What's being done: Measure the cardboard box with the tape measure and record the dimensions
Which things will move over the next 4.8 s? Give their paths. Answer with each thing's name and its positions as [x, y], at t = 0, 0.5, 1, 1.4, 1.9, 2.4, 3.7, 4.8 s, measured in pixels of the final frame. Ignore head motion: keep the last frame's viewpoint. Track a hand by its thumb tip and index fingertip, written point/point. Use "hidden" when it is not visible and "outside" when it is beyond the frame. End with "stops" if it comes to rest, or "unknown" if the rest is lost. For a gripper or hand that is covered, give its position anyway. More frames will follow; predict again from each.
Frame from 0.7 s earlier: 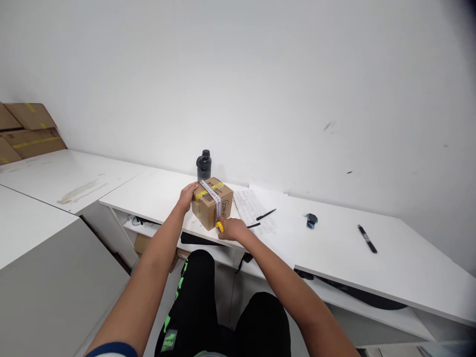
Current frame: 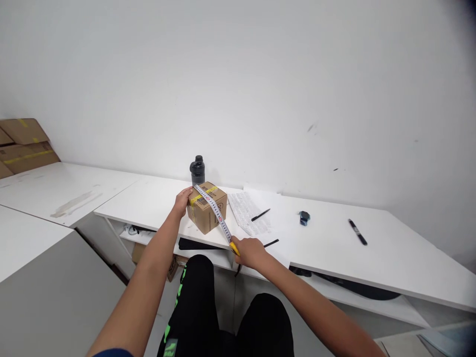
yellow tape measure: [235, 248] [245, 263] [247, 271] [246, 276] [267, 285] [278, 280] [206, 193] [215, 174]
left hand: [192, 190]/[193, 187] [193, 190]/[194, 187] [194, 190]/[195, 187] [193, 190]/[194, 187] [193, 190]/[195, 187] [193, 189]/[194, 186] [191, 191]/[192, 188] [180, 197]/[182, 193]
right hand: [238, 257]/[234, 242] [249, 271]/[242, 254] [252, 281]/[244, 262] [249, 286]/[241, 266] [270, 293]/[262, 271] [279, 289]/[279, 269] [205, 198]/[209, 185] [210, 174]/[216, 175]

